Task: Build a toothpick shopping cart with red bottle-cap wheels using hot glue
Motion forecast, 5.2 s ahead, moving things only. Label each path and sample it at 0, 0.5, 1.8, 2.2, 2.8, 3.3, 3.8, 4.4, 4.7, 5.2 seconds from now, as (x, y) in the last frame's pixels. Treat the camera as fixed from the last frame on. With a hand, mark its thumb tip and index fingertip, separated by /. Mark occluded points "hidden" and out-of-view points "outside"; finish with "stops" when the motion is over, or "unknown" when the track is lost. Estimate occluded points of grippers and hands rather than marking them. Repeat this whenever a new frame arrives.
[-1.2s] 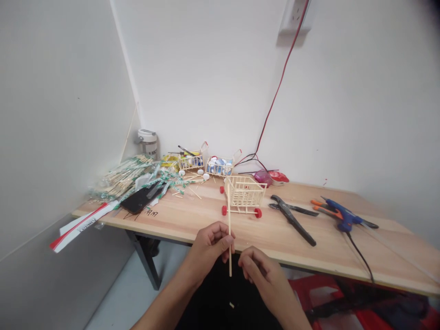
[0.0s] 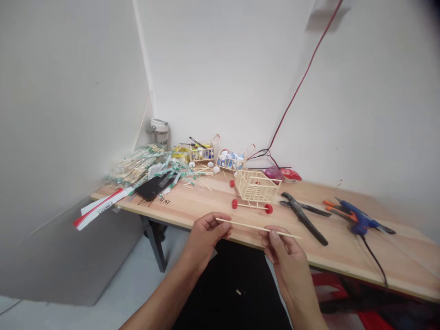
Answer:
thin wooden stick: (258, 228) (260, 220) (269, 170) (266, 174) (265, 177) (266, 176) (265, 176) (264, 176) (266, 173) (267, 187)
left hand: (232, 224)/(229, 220) (235, 214)/(233, 213) (252, 169)/(256, 170) (248, 172)/(254, 173) (248, 174)/(254, 175) (249, 174)/(255, 175) (249, 174)/(255, 175) (249, 175)/(255, 176) (249, 170)/(254, 171) (269, 190)/(266, 189)
right hand: (269, 229)/(265, 232) (269, 225)/(269, 225) (290, 173)/(286, 175) (286, 176)/(284, 176) (285, 177)/(282, 177) (284, 178)/(281, 177) (284, 178)/(281, 178) (285, 178)/(283, 179) (288, 177)/(285, 178) (271, 189)/(269, 191)

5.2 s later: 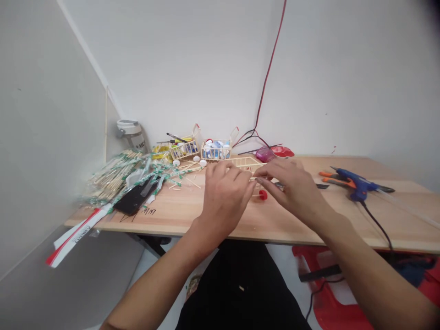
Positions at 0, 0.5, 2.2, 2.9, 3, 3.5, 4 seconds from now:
thin wooden stick: (253, 178) (229, 197) (213, 190) (214, 192) (216, 194) (215, 196) (211, 198)
black cutting pliers: (320, 186) (320, 186) (310, 206) (229, 228) (228, 229) (217, 230) (208, 228)
left hand: (255, 181)/(252, 180) (227, 199)/(227, 202) (206, 202)/(207, 205) (209, 204)/(208, 209) (209, 205)/(209, 211) (208, 207)/(208, 212) (201, 210)/(202, 215)
right hand: (258, 179)/(256, 181) (232, 196)/(231, 200) (313, 214)/(322, 213) (245, 232)/(240, 227) (243, 230)/(236, 223) (233, 230)/(233, 229) (226, 229)/(229, 229)

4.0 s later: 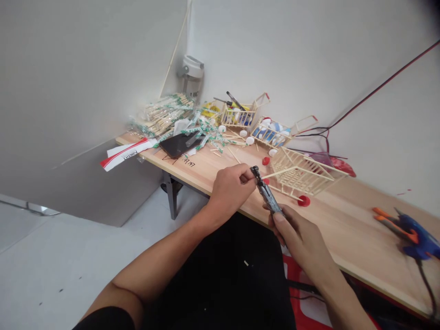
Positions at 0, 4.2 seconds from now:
thin wooden stick: (272, 175) (323, 159)
left hand: (253, 182)/(254, 187) (334, 163)/(336, 168)

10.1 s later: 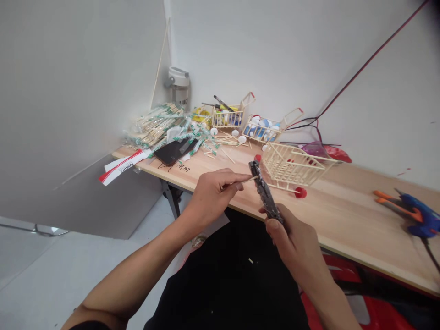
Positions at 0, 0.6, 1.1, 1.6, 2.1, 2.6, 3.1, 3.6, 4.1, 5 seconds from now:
thin wooden stick: (246, 180) (235, 170) (221, 170) (220, 170) (224, 170) (224, 168) (223, 168) (223, 170) (225, 174) (232, 184)
black cutting pliers: (267, 197) (255, 181) (239, 177) (239, 177) (250, 182) (249, 183) (246, 179) (247, 180) (249, 181) (258, 191)
left hand: (238, 184)/(255, 179) (227, 174)/(244, 167) (217, 173)/(228, 168) (219, 173)/(227, 167) (226, 173)/(231, 166) (224, 172)/(228, 164) (223, 172)/(229, 165) (225, 173)/(229, 167) (227, 176)/(232, 175) (235, 188)/(237, 182)
right hand: (266, 216)/(263, 216) (256, 193)/(262, 212) (240, 185)/(252, 207) (241, 185)/(252, 206) (256, 183)/(248, 203) (252, 187)/(249, 205) (248, 188)/(262, 210) (251, 190)/(251, 206) (249, 194)/(255, 206) (256, 206)/(263, 196)

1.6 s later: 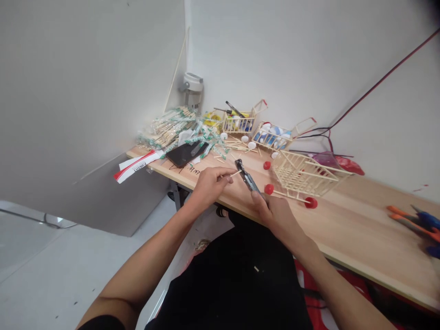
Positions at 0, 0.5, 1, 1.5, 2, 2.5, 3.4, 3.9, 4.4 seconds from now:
thin wooden stick: (232, 174) (237, 175) (237, 173) (236, 173) (236, 175) (238, 179) (245, 190) (247, 187) (261, 265)
black cutting pliers: (250, 182) (261, 189) (261, 189) (258, 185) (259, 187) (261, 187) (268, 198) (291, 191) (381, 200)
left hand: (230, 178)/(238, 172) (240, 179)/(244, 172) (237, 177)/(240, 169) (236, 177)/(242, 170) (238, 178)/(242, 173) (240, 182)/(245, 180) (248, 193)/(250, 188) (251, 191)/(252, 186) (268, 273)/(269, 269)
right hand: (252, 191)/(263, 213) (269, 190)/(258, 209) (265, 194)/(260, 211) (261, 195)/(273, 218) (263, 197)/(261, 213) (261, 201)/(266, 213) (267, 213)/(274, 203) (288, 207)/(288, 208) (367, 199)/(366, 217)

